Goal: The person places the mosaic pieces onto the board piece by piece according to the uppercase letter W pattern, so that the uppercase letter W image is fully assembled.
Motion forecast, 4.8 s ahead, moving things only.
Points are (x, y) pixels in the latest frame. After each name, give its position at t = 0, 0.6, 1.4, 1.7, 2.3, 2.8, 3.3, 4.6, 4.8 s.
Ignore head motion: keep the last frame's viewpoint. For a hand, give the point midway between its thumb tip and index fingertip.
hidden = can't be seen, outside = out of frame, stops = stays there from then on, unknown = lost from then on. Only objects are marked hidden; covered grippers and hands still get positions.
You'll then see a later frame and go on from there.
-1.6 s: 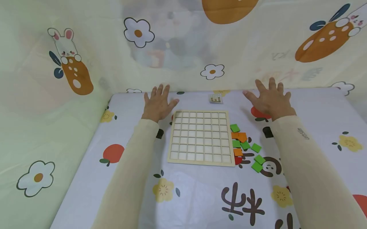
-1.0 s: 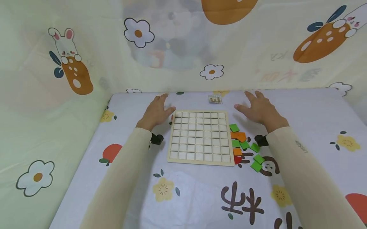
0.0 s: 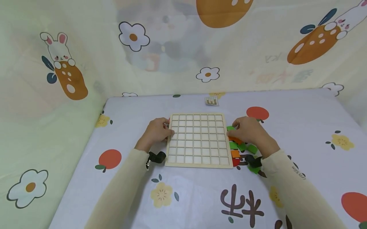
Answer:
green square tile: (231, 128) (231, 129) (231, 129) (231, 129) (231, 125) (217, 129) (213, 129) stops
right hand: (234, 130) (236, 131) (234, 129) (237, 129) (236, 127) (223, 130) (219, 131) stops

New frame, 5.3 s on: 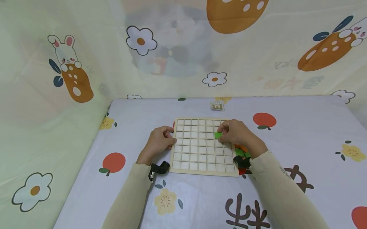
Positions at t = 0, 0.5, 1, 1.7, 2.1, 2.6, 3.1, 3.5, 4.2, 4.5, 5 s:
orange square tile: (245, 146) (245, 146) (245, 146) (246, 146) (244, 145) (241, 143) (235, 141) (226, 142) (220, 143) stops
right hand: (223, 136) (224, 134) (243, 142) (248, 148) (248, 145) (244, 141) (238, 141) (231, 142) (226, 142) stops

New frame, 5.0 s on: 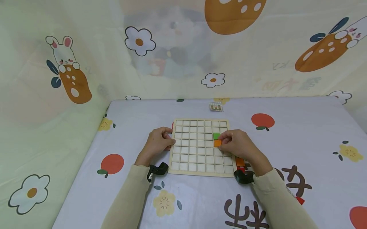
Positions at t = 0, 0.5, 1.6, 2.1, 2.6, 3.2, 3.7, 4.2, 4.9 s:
right hand: (223, 144) (224, 144) (228, 138) (240, 134) (239, 137) (240, 136) (238, 136) (239, 138) (241, 138)

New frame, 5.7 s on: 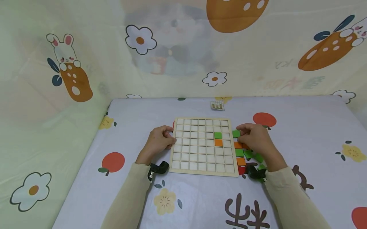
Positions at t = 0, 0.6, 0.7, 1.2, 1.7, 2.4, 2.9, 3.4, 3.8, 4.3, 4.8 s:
green square tile: (236, 134) (236, 134) (234, 136) (223, 147) (220, 149) stops
right hand: (241, 133) (239, 135) (238, 137) (229, 147) (225, 150) (225, 150) (225, 150) (225, 150) (228, 145) (267, 158) (299, 194)

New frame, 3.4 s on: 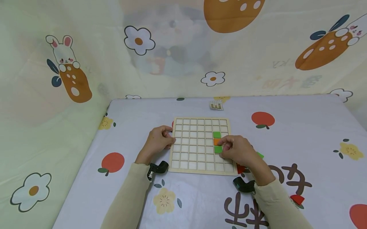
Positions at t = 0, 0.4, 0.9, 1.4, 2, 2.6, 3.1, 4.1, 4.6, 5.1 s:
red quarter-circle tile: (298, 199) (298, 199) (298, 199) (298, 199) (293, 195) (269, 183) (269, 183) (227, 159) (222, 159) (220, 158)
right hand: (224, 149) (226, 145) (265, 156) (297, 192) (294, 193) (271, 184) (268, 181) (230, 159) (225, 160) (223, 159)

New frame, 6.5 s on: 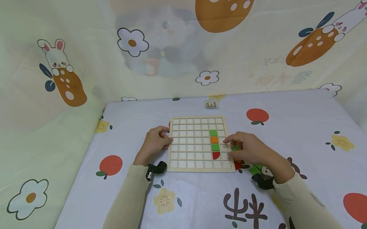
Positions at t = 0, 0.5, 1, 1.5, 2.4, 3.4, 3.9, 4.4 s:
orange square tile: (241, 141) (241, 141) (242, 141) (241, 140) (241, 137) (213, 136) (202, 137) (199, 138)
right hand: (230, 148) (248, 140) (245, 142) (244, 139) (244, 138) (218, 137) (209, 140) (205, 140)

